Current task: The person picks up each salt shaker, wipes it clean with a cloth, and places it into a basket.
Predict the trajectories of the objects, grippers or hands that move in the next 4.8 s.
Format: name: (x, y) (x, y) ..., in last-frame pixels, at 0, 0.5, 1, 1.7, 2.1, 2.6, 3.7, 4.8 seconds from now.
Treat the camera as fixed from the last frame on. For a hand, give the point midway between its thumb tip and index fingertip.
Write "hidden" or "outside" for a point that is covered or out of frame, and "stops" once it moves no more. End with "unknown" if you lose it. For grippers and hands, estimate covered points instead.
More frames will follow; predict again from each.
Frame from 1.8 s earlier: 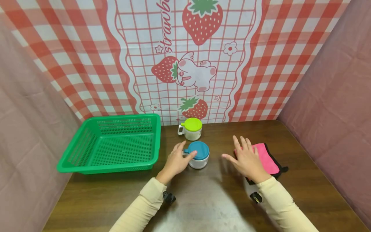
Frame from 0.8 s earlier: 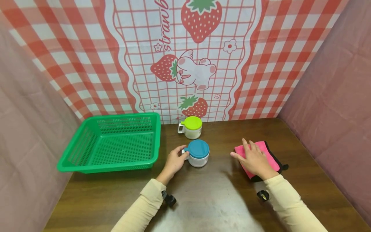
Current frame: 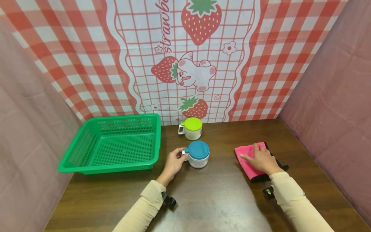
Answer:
pink cloth with black trim: (253, 161) (253, 161) (252, 158) (253, 160) (255, 161) (256, 158) (237, 174) (218, 183)
right hand: (250, 150) (253, 152) (252, 153) (249, 154) (251, 153) (252, 148) (231, 158) (218, 169)

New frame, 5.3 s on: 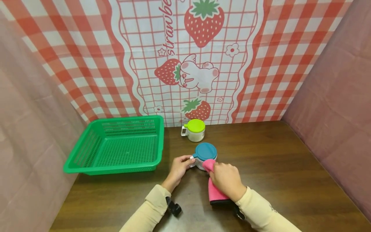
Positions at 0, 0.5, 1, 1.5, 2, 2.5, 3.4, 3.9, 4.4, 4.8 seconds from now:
pink cloth with black trim: (215, 184) (212, 183) (211, 185) (212, 188) (216, 187) (217, 185) (209, 185) (208, 188) (214, 189) (212, 188)
right hand: (218, 172) (215, 171) (214, 172) (215, 175) (220, 174) (221, 173) (213, 172) (211, 176) stops

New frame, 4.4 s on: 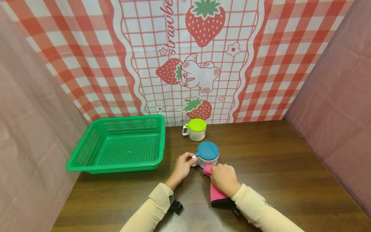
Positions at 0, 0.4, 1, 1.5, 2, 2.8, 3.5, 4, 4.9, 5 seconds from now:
pink cloth with black trim: (215, 188) (213, 187) (211, 187) (218, 187) (220, 185) (212, 189) (215, 186) (222, 180) (229, 177) (226, 179)
right hand: (218, 175) (215, 174) (213, 174) (220, 174) (218, 172) (215, 172) (219, 169) (226, 164) (232, 160) (229, 162)

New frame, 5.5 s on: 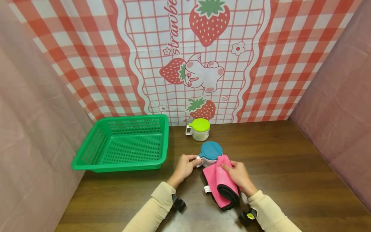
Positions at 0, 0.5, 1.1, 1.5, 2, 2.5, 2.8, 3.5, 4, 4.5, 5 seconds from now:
salt shaker with blue lid: (211, 154) (211, 155) (211, 155) (211, 155) (211, 155) (211, 156) (211, 156) (211, 158) (212, 159) (214, 162) (215, 165)
pink cloth with black trim: (221, 182) (226, 178) (235, 164) (239, 157) (232, 168) (232, 170) (233, 167) (235, 160) (233, 154) (228, 151) (222, 151)
right hand: (225, 164) (230, 160) (235, 147) (240, 141) (230, 153) (230, 155) (230, 151) (227, 146) (224, 144) (219, 145) (212, 146)

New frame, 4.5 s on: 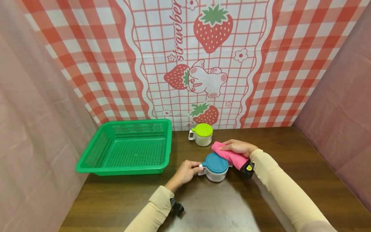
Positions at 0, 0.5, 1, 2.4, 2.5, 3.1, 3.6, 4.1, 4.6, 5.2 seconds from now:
salt shaker with blue lid: (216, 167) (218, 170) (218, 172) stops
pink cloth with black trim: (231, 156) (225, 156) (220, 156) (237, 163) (238, 163) (237, 163) (229, 158) (220, 158) (220, 158) (228, 160)
right hand: (221, 150) (214, 151) (210, 153) (227, 154) (229, 155) (227, 154) (217, 153) (209, 157) (209, 155) (216, 153)

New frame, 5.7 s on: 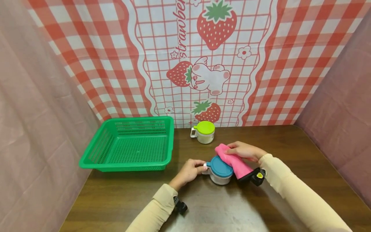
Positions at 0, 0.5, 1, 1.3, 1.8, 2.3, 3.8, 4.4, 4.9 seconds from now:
pink cloth with black trim: (234, 162) (238, 169) (240, 174) (240, 176) (239, 178) (237, 187) (220, 201) (223, 204) (235, 195)
right hand: (226, 151) (232, 154) (238, 159) (240, 161) (241, 165) (240, 172) (220, 184) (223, 187) (238, 177)

